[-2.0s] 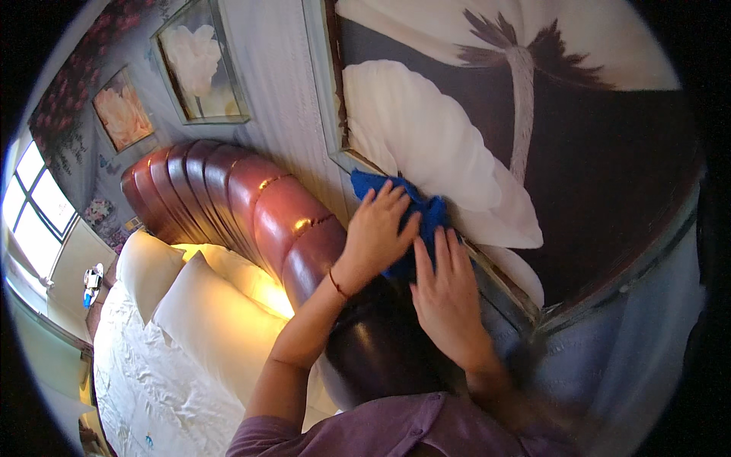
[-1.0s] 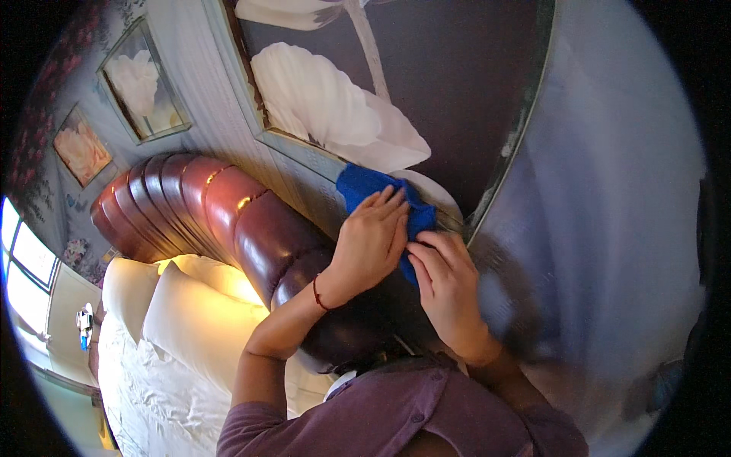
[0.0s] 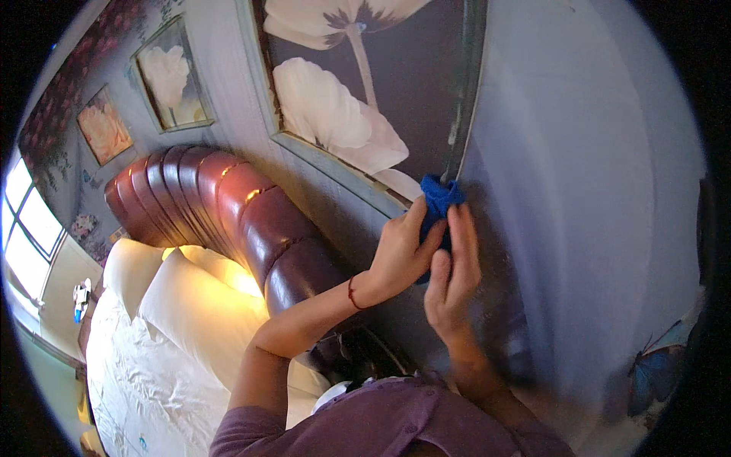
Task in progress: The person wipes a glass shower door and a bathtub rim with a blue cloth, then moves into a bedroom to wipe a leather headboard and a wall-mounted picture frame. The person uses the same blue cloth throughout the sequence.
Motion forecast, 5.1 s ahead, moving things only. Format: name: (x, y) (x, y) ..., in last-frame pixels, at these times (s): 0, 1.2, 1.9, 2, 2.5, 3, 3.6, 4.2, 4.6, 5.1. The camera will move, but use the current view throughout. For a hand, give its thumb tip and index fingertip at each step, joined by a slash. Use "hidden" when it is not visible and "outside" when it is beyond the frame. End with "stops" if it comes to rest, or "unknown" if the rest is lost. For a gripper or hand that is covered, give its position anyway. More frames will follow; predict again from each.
blue cleaning cloth: (439, 208) (403, 83) (352, 66) (343, 95) (361, 37) (315, 108) (303, 115) (376, 91) (411, 74) (561, 140)
left hand: (442, 227)/(433, 209) (442, 90)/(410, 40) (382, 69)/(356, 32) (363, 88)/(338, 58) (399, 42)/(381, 1) (325, 106)/(313, 92) (311, 112)/(287, 89) (414, 109)/(398, 84) (428, 86)/(377, 38) (563, 132)/(535, 30)
right hand: (440, 250)/(453, 209) (366, 157)/(408, 110) (324, 139)/(351, 93) (321, 152)/(346, 108) (325, 110)/(359, 69) (297, 155)/(309, 116) (293, 168)/(300, 128) (343, 158)/(378, 121) (374, 182)/(427, 144) (593, 224)/(644, 218)

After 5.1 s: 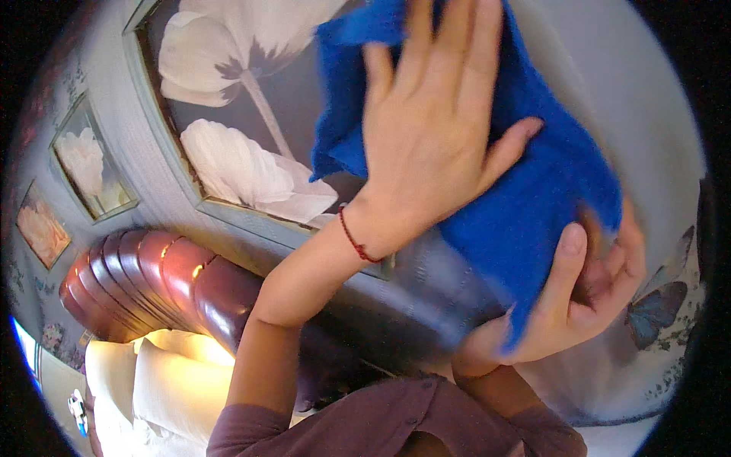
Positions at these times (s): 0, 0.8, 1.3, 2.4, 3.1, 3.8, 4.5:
blue cleaning cloth: (491, 149) (553, 246) (449, 337) (527, 270) (557, 265) (547, 325) (559, 391)
left hand: (488, 133)/(441, 35) (544, 229)/(552, 147) (456, 333)/(441, 304) (516, 263)/(504, 210) (568, 262)/(584, 208) (565, 351)/(581, 311) (559, 391)/(576, 383)
right hand: (545, 226)/(596, 201) (591, 315)/(612, 292) (459, 368)/(469, 348) (536, 315)/(573, 285) (555, 279)/(577, 271) (552, 348)/(561, 348) (567, 395)/(586, 390)

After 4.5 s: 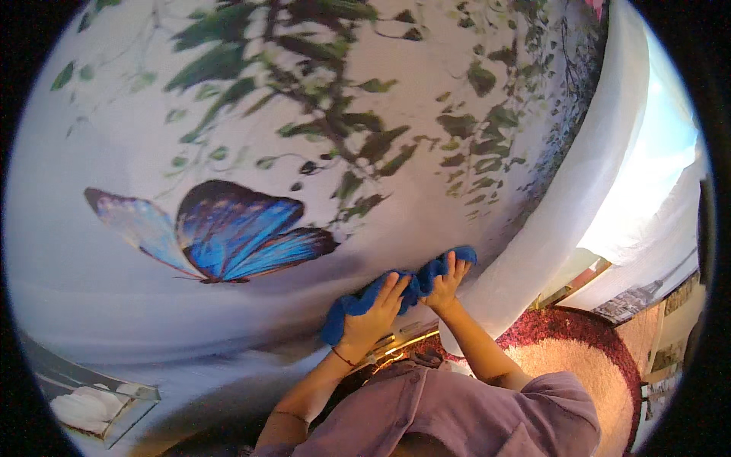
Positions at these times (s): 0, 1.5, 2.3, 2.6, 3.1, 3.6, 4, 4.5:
blue cleaning cloth: (400, 292) (362, 329) (299, 334) (299, 354) (315, 416) outside outside outside
left hand: (397, 295)/(402, 275) (361, 341)/(351, 329) (350, 342)/(326, 326) (334, 377)/(300, 374) (340, 424)/(303, 442) outside outside outside
right hand: (417, 282)/(431, 257) (381, 327)/(369, 321) (316, 334)/(301, 319) (300, 343)/(285, 334) (298, 386)/(286, 387) (246, 432)/(239, 427) outside outside

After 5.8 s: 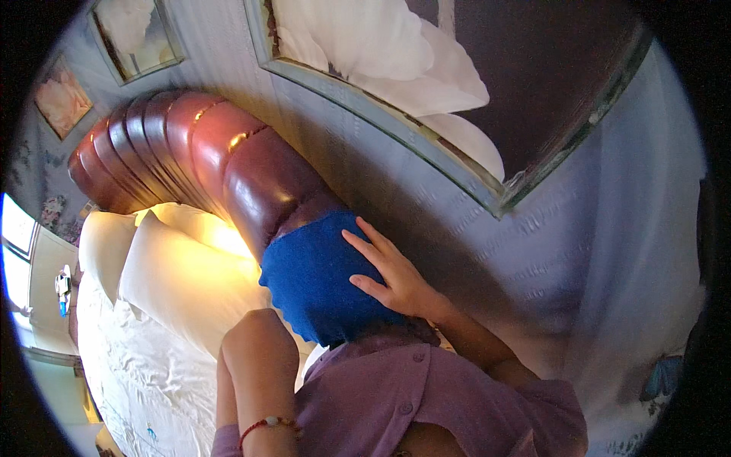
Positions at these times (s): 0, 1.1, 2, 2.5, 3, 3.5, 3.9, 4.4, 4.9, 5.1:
blue cleaning cloth: (326, 278) (269, 192) (280, 218) (263, 187) (298, 250) (331, 285) (303, 288) (292, 289) (320, 244) (334, 275)
right hand: (354, 280)/(350, 231) (288, 180)/(277, 151) (303, 210)/(282, 190) (272, 172)/(256, 153) (320, 249)/(295, 232) (352, 302)/(323, 281) (297, 326)/(285, 309) (329, 320)/(303, 301) (339, 220)/(339, 189) (337, 250)/(336, 210)

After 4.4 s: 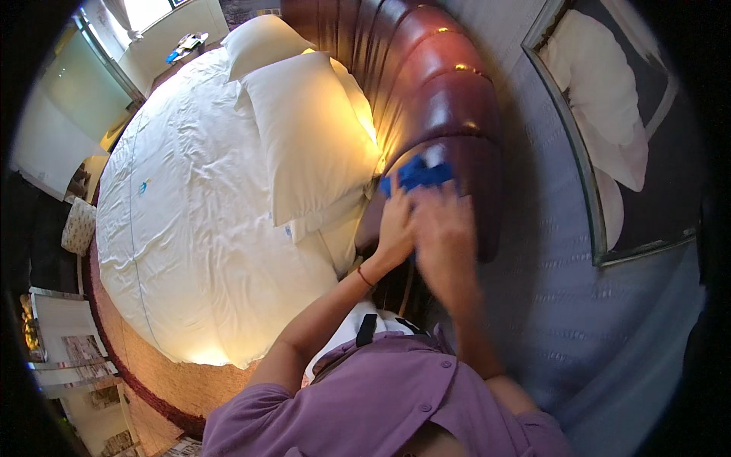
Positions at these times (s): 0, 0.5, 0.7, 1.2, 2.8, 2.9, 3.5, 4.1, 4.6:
blue cleaning cloth: (418, 181) (466, 176) (457, 201) (423, 207) (189, 446) (187, 446) (154, 452) hidden hidden
left hand: (426, 216)/(420, 189) (475, 186)/(480, 153) (457, 215)/(462, 180) (419, 247)/(411, 220) (181, 456)/(182, 456) (182, 456)/outside outside unknown
right hand: (424, 223)/(423, 192) (495, 174)/(505, 163) (479, 187)/(497, 169) (431, 209)/(425, 200) (183, 425)/(178, 421) (178, 425)/(174, 421) (143, 431)/(138, 430) unknown

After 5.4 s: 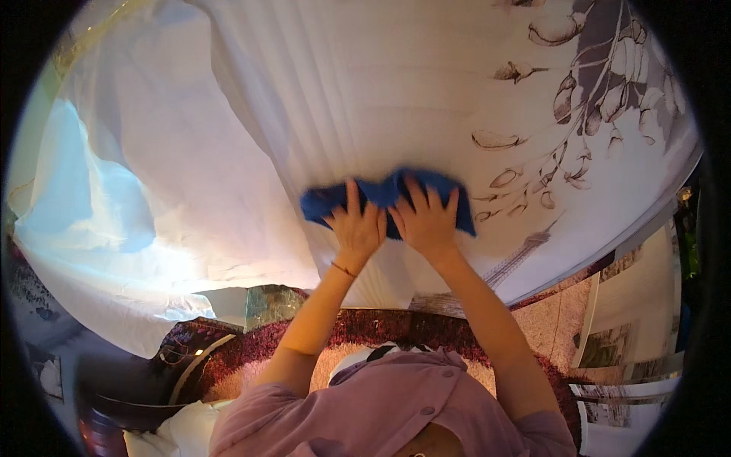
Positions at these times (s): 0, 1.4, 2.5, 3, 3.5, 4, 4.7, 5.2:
blue cleaning cloth: (388, 206) (386, 223) (432, 195) (474, 251) (558, 204) (609, 199) (548, 186) (436, 260)
left hand: (381, 208)/(373, 199) (377, 235)/(370, 220) (431, 208)/(430, 200) (465, 260)/(479, 244) (562, 209)/(579, 186) (601, 217)/(610, 193) (543, 187)/(544, 153) (432, 268)/(438, 249)
right hand: (393, 208)/(391, 189) (401, 225)/(411, 212) (463, 213)/(483, 195) (482, 254)/(491, 246) (580, 203)/(604, 190) (624, 216)/(651, 212) (564, 198)/(587, 185) (452, 276)/(451, 267)

